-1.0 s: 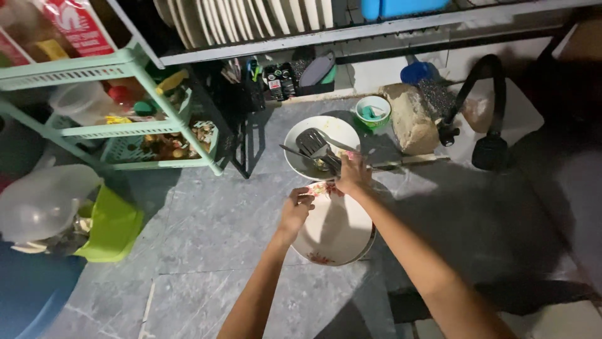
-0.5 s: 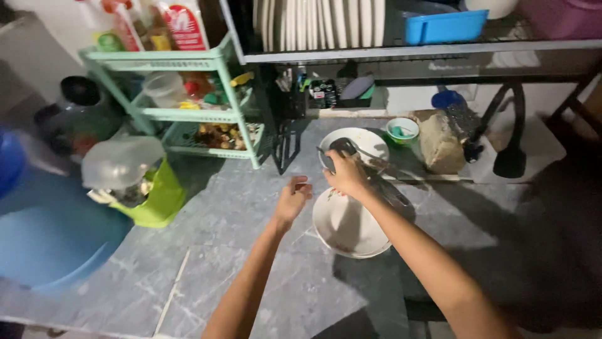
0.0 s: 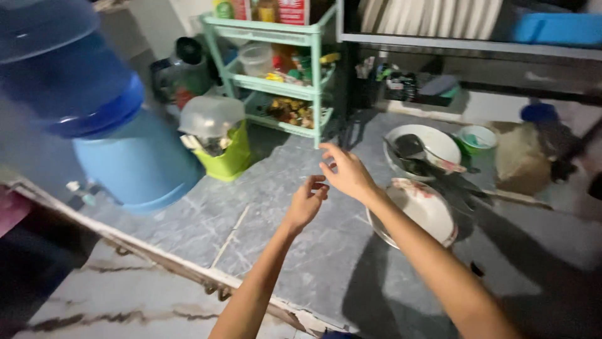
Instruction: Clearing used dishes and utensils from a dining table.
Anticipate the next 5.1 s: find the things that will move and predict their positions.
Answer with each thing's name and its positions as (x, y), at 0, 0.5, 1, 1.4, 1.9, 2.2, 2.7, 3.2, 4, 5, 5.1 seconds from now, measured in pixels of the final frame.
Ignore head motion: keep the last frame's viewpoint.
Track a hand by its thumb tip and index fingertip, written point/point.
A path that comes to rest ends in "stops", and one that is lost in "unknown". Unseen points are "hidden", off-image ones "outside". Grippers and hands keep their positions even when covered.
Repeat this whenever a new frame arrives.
left hand: (324, 188)/(325, 179) (210, 202)/(209, 194) (78, 219)/(78, 212) outside outside outside outside outside outside outside outside
right hand: (321, 165)/(321, 145) (201, 189)/(197, 175) (59, 201)/(55, 190) outside outside outside outside outside outside outside outside

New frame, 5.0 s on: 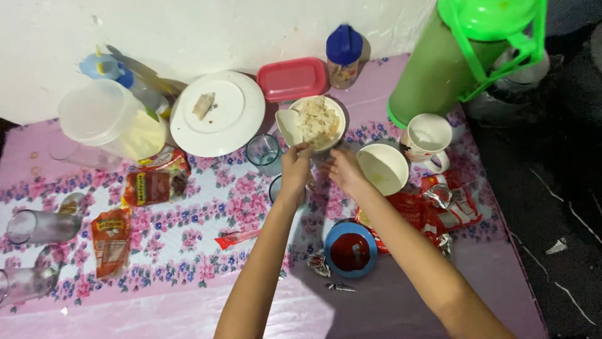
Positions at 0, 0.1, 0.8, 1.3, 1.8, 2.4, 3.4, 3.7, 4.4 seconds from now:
white bowl of rice: (317, 122) (317, 122) (314, 124) (329, 116) (372, 147) (524, 260) outside hidden hidden
white rice paddle with floral handle: (294, 136) (294, 136) (293, 138) (301, 139) (329, 172) (441, 254) outside outside hidden
left hand: (310, 150)/(310, 146) (309, 146)/(308, 142) (314, 148)/(307, 146) (324, 156)/(313, 147) (346, 199)/(342, 173) (434, 274)/(444, 252) outside outside unknown
right hand: (331, 150)/(329, 149) (328, 146)/(325, 143) (325, 145)/(333, 141) (340, 143)/(355, 134) (384, 167)/(397, 157) (502, 263)/(518, 253) outside outside unknown

